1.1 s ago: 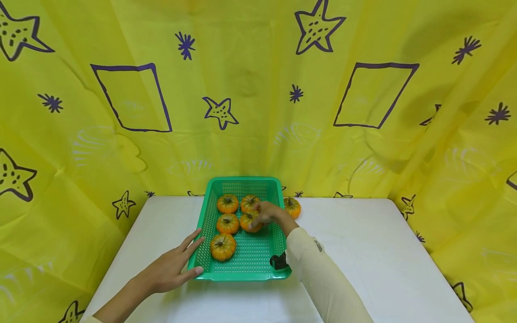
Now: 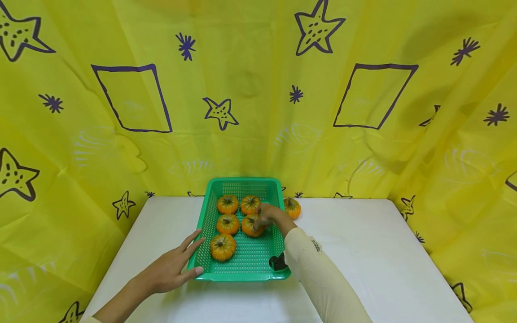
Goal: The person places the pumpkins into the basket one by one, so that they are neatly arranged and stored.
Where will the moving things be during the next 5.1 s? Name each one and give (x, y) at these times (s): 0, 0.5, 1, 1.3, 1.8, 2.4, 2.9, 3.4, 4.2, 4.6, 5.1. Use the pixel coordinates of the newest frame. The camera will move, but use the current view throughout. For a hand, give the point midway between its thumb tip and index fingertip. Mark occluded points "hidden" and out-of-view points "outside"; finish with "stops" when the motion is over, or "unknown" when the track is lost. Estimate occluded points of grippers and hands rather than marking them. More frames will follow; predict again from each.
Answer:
right hand: (258, 223) (258, 219) (261, 200) (276, 192) (299, 192) (297, 204) (296, 207) (297, 208) (296, 208) (300, 206) (304, 204)

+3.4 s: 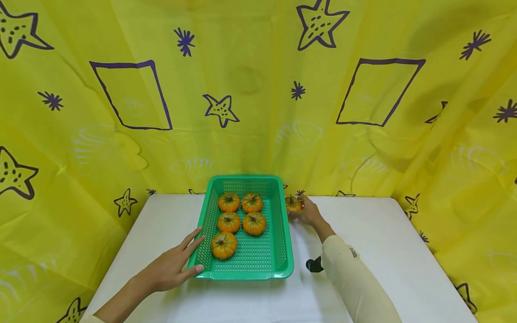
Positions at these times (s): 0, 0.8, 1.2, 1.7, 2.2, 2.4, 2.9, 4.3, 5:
small orange pumpkin: (294, 206) (294, 207) (296, 207) (300, 205) (302, 197) (302, 193) (293, 187) (269, 193) (264, 199)
right hand: (299, 206) (298, 206) (301, 204) (306, 203) (307, 196) (307, 192) (299, 186) (272, 192) (267, 199)

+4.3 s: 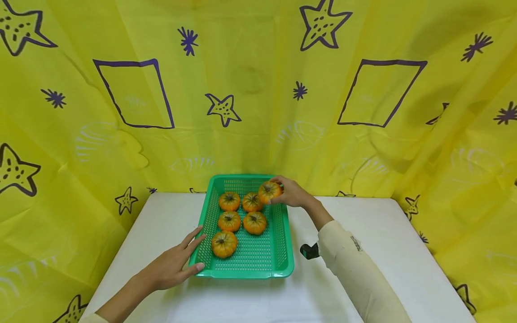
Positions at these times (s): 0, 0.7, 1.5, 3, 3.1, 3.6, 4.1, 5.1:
small orange pumpkin: (270, 192) (265, 199) (257, 204) (257, 210) (256, 210) (255, 207) (253, 210) (251, 213)
right hand: (273, 192) (268, 199) (261, 205) (260, 208) (260, 207) (259, 206) (256, 207) (255, 211)

